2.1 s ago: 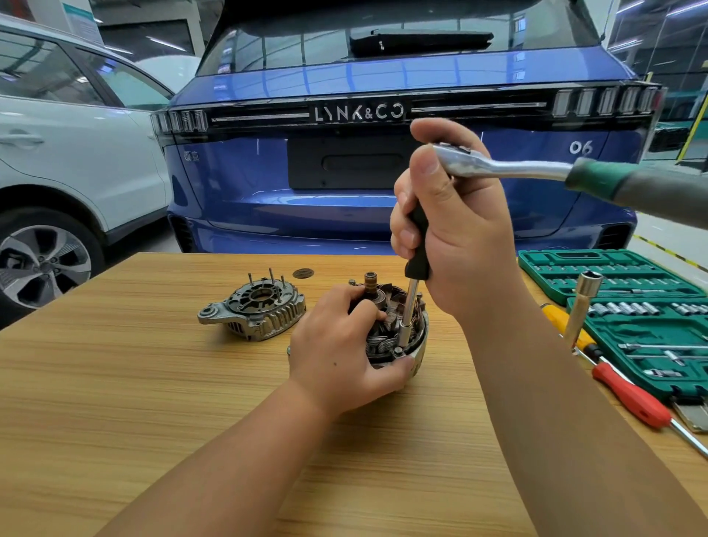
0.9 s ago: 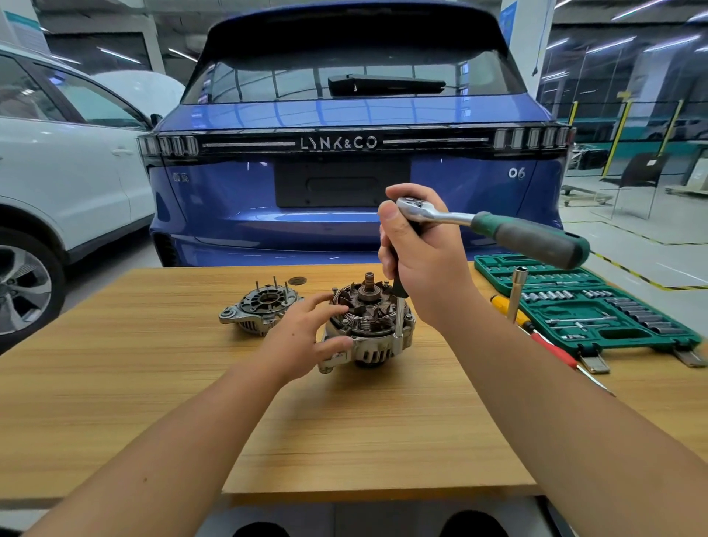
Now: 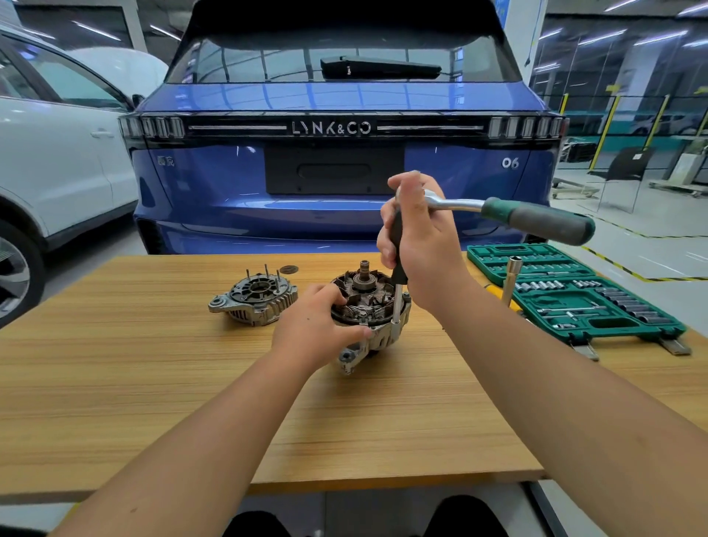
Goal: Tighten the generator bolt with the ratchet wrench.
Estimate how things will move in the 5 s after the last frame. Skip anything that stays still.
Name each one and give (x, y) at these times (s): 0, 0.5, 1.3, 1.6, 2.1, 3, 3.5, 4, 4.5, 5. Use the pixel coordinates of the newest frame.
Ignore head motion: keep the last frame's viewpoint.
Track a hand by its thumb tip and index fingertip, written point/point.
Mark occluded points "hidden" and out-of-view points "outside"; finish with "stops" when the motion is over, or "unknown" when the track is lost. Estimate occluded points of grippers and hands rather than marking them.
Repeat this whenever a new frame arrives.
green-handled ratchet wrench with socket extension: (465, 205) (447, 171) (433, 172) (428, 171) (394, 180) (400, 186) (321, 182) (379, 181) (424, 182) (350, 192)
left hand: (373, 326)/(346, 301) (380, 325)/(349, 304) (380, 324)/(349, 304) (380, 325)/(347, 303) (379, 324)/(348, 285) stops
right hand: (405, 172)/(387, 189) (394, 174)/(381, 198) (382, 175)/(381, 192) (380, 174)/(378, 190) (381, 172)/(371, 197) (367, 172)/(345, 158) (333, 173)/(339, 198) (369, 180)/(361, 182) (381, 163)/(369, 154) (348, 192)/(342, 184)

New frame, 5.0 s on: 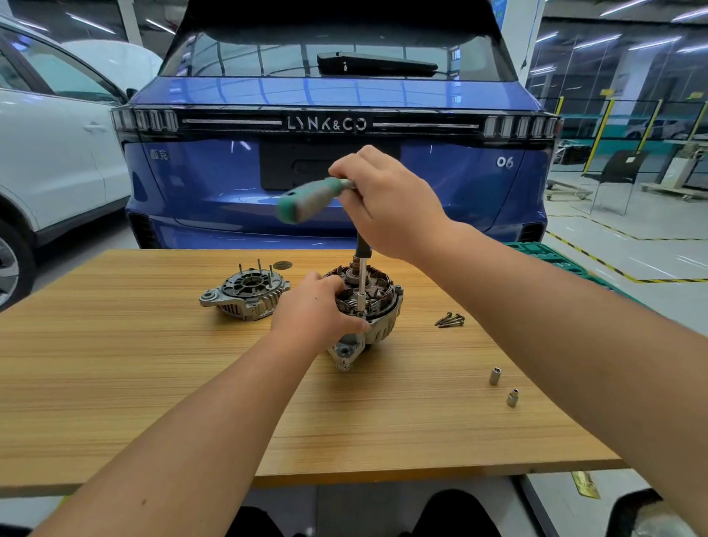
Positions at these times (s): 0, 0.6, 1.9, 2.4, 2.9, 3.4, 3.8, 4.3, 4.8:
green-handled ratchet wrench with socket extension: (343, 184) (314, 170) (377, 184) (313, 172) (370, 179) (403, 177) (355, 183) (328, 180) (340, 167)
right hand: (341, 183)/(335, 176) (325, 171)/(357, 192) (358, 178)/(348, 171) (322, 166)/(339, 195) (359, 167)/(348, 168) (364, 162)/(354, 149) (350, 187)/(340, 168) (341, 178)/(320, 173) (346, 171)/(343, 190)

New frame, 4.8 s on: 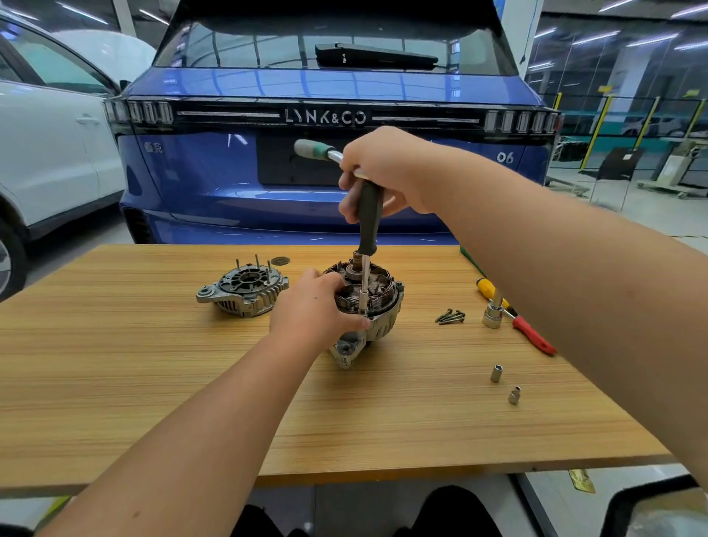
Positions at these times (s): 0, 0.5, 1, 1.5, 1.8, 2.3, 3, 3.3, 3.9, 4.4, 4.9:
green-handled ratchet wrench with socket extension: (341, 159) (436, 168) (368, 190) (324, 164) (369, 173) (438, 173) (337, 174) (326, 165) (441, 171) (334, 175) (330, 161)
right hand: (347, 164)/(344, 183) (382, 150)/(385, 151) (374, 183)/(357, 171) (337, 163)/(366, 192) (358, 171)/(349, 175) (397, 150)/(397, 142) (350, 171)/(332, 155) (342, 164)/(369, 191) (387, 154)/(377, 153) (336, 182)/(336, 158) (345, 167)/(362, 195)

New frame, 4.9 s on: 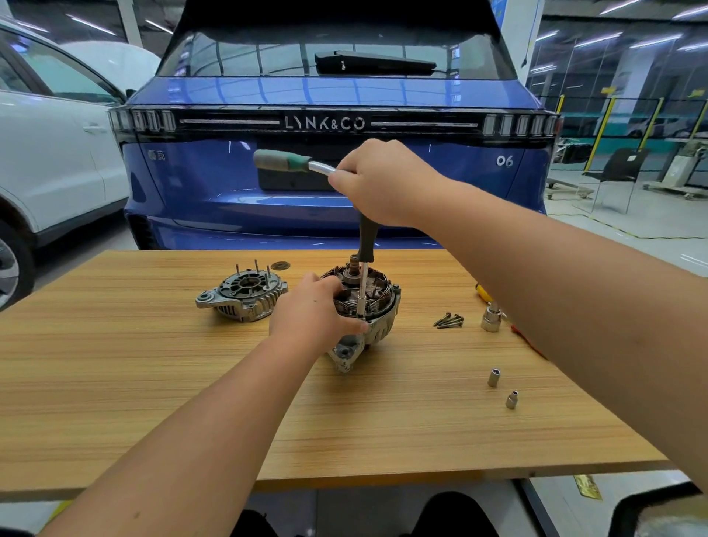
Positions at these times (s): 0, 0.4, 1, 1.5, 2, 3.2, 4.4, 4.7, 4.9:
green-handled ratchet wrench with socket extension: (323, 168) (396, 184) (409, 182) (337, 183) (327, 169) (391, 187) (369, 183) (388, 181) (430, 180)
right hand: (338, 173)/(355, 201) (378, 171)/(372, 179) (367, 159)/(355, 151) (332, 188)/(334, 164) (340, 172)/(366, 197) (371, 189)/(367, 191) (357, 176)/(349, 184) (375, 167)/(367, 169) (392, 156)/(392, 168)

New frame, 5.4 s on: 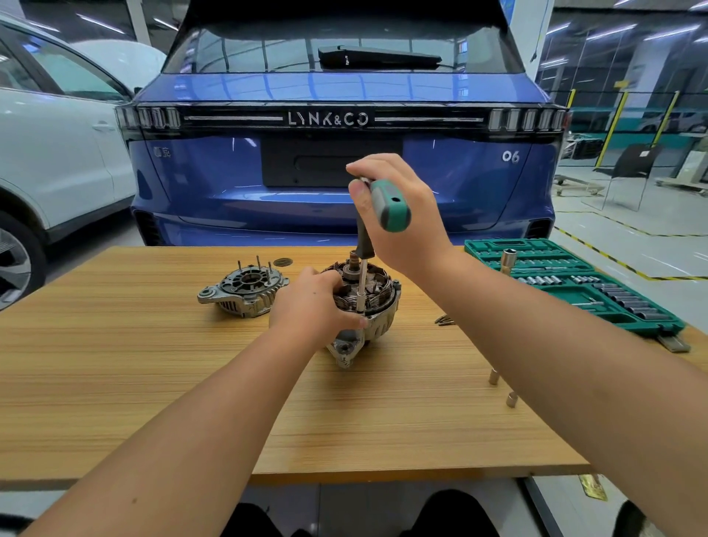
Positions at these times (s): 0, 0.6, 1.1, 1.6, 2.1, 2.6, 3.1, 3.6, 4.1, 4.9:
green-handled ratchet wrench with socket extension: (373, 186) (325, 178) (336, 161) (417, 165) (351, 183) (320, 175) (341, 164) (359, 177) (363, 176) (413, 171)
right hand: (361, 188)/(354, 171) (334, 176)/(330, 166) (349, 167)/(350, 182) (364, 159)/(362, 160) (353, 189)/(346, 181) (327, 174)/(329, 181) (349, 170)/(344, 184) (346, 169)/(345, 178) (352, 167)/(351, 177) (361, 160)/(352, 164)

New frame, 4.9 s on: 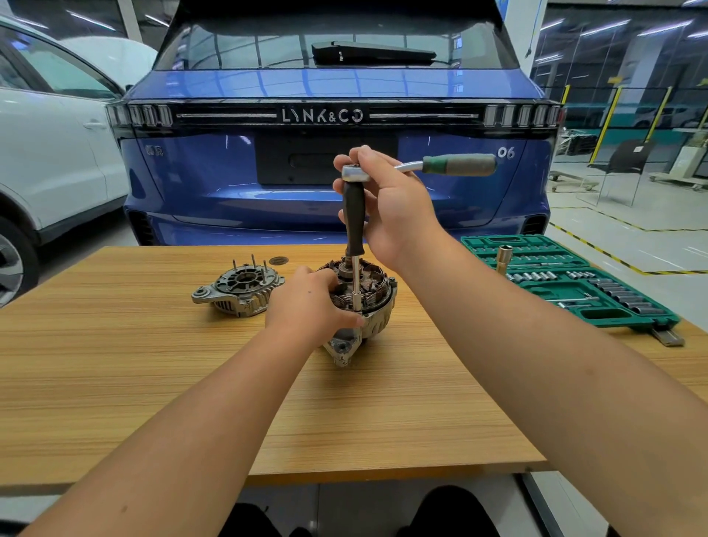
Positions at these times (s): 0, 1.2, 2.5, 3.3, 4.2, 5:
green-handled ratchet wrench with socket extension: (407, 167) (424, 172) (394, 179) (341, 180) (336, 184) (303, 171)
right hand: (355, 157)/(345, 161) (370, 160)/(361, 165) (351, 167)/(337, 170) (326, 169)/(326, 184) (335, 181)/(327, 170) (305, 168)/(356, 194)

